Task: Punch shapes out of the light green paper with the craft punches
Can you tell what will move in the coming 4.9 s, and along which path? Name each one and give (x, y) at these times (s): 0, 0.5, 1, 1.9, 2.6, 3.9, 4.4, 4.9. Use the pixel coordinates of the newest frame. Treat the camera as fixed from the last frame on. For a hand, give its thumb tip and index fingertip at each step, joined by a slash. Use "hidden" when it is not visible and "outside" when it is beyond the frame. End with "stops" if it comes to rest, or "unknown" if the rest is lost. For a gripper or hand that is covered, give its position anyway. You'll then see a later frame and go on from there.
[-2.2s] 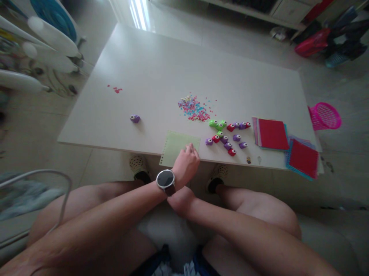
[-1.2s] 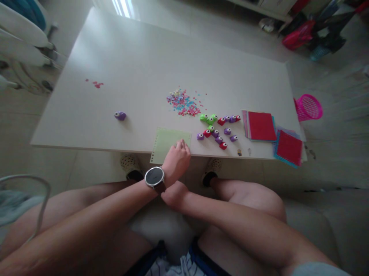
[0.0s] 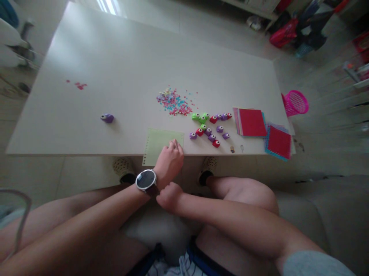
light green paper sheet: (161, 146) (161, 148) (162, 147) (163, 148) (165, 152) (172, 148) (170, 150) (169, 156)
purple craft punch: (208, 132) (208, 132) (208, 132) hidden (207, 130) (191, 135) (187, 140) (187, 143)
left hand: (179, 156)/(178, 145) (178, 156)/(179, 144) (177, 153)/(178, 150) (171, 147)/(174, 149) (166, 144)/(169, 135) (170, 135)/(171, 138) (170, 135)/(172, 138) (170, 139)/(174, 134)

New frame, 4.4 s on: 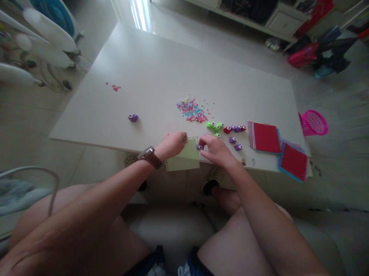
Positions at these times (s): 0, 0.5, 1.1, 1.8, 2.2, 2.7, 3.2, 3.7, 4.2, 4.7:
purple craft punch: (200, 146) (199, 149) (199, 151) (198, 150) (197, 150) (202, 146) (202, 143) (208, 144) hidden hidden
left hand: (185, 139)/(185, 143) (184, 143)/(188, 139) (187, 153)/(187, 148) (198, 148)/(187, 148) (197, 148)/(187, 146) (187, 152)/(186, 148) (187, 159)/(190, 152) stops
right hand: (203, 149)/(200, 148) (197, 151)/(197, 150) (198, 151)/(197, 152) (196, 150)/(199, 147) (195, 150)/(199, 148) (203, 147)/(204, 143) (204, 144)/(201, 143) (208, 145)/(202, 144) (207, 145)/(198, 137) (203, 144)/(195, 131)

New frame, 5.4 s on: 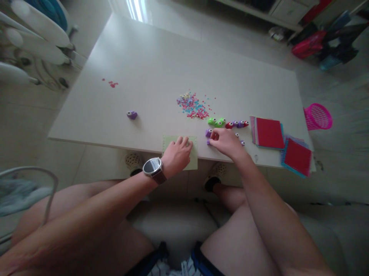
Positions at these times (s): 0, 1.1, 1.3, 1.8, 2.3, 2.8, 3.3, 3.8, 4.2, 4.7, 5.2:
light green paper sheet: (180, 153) (180, 152) (180, 152) (180, 152) (180, 152) (180, 153) (180, 154) (185, 150) (186, 149) (184, 153) (182, 155)
purple craft punch: (210, 142) (211, 132) stops
small green craft punch: (223, 132) (223, 132) (223, 132) (223, 132) (223, 132) (223, 132) (225, 133) (209, 130) (202, 137) (198, 144) (197, 148)
purple craft punch: (208, 133) (208, 125) stops
left hand: (187, 155)/(191, 144) (187, 154)/(190, 146) (187, 153)/(191, 145) (187, 154)/(191, 146) (187, 153)/(190, 144) (185, 147)/(189, 144) (182, 147)/(186, 138) (186, 137)/(186, 141) (187, 135)/(187, 139) (186, 137)/(186, 140) (189, 143)/(188, 143)
right hand: (212, 140)/(210, 140) (228, 144)/(228, 141) (231, 151)/(230, 146) (231, 146)/(229, 144) (231, 137)/(226, 131) (228, 137)/(222, 131) (228, 136)/(224, 131) (212, 134)/(212, 131) (206, 139)/(206, 138) (202, 147)/(201, 146) (197, 147)/(199, 148)

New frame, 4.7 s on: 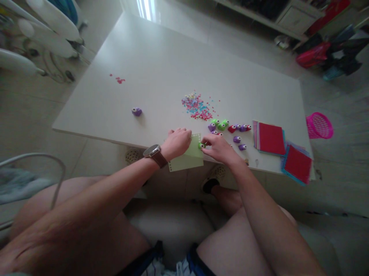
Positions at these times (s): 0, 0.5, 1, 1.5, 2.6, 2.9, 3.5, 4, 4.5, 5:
small green craft punch: (201, 145) (200, 148) (200, 148) (200, 147) (208, 141) (214, 141) (214, 144) stops
left hand: (189, 137)/(188, 141) (191, 144)/(190, 143) (190, 147)/(189, 146) (203, 147)/(190, 148) (187, 154)/(187, 147) (187, 154)/(187, 147) (188, 154)/(188, 147) (188, 154)/(188, 147) (187, 154)/(187, 147) (188, 151)/(190, 134)
right hand: (203, 148)/(203, 147) (199, 148)/(200, 149) (201, 149)/(202, 149) (199, 149)/(200, 147) (207, 144)/(209, 140) (216, 142)/(212, 140) (212, 143)/(203, 131) (217, 137)/(211, 133) (224, 136)/(220, 131) (224, 139)/(221, 134)

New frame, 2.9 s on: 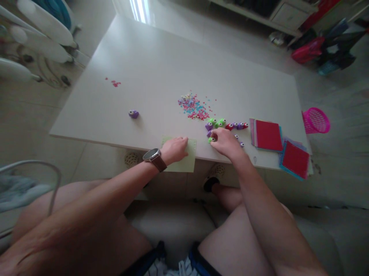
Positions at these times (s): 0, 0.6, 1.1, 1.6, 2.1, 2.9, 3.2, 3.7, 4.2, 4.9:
red craft punch: (215, 135) (215, 135) (215, 135) (215, 135) (215, 135) (215, 137) (216, 133) (205, 135) (200, 141) (197, 147)
left hand: (186, 154)/(185, 147) (186, 154)/(186, 147) (186, 154)/(186, 147) (186, 153)/(185, 147) (187, 151)/(187, 134) (188, 152)/(186, 137) (187, 142)/(186, 138) (187, 138)/(188, 140) (187, 137)/(187, 137) (186, 138)/(186, 134)
right hand: (213, 141)/(210, 139) (209, 142)/(201, 130) (214, 136)/(209, 132) (221, 135)/(217, 130) (221, 137)/(218, 132) (218, 139)/(215, 137) (219, 134)/(215, 132) (205, 139)/(207, 134) (203, 145)/(201, 141) (203, 150)/(196, 151)

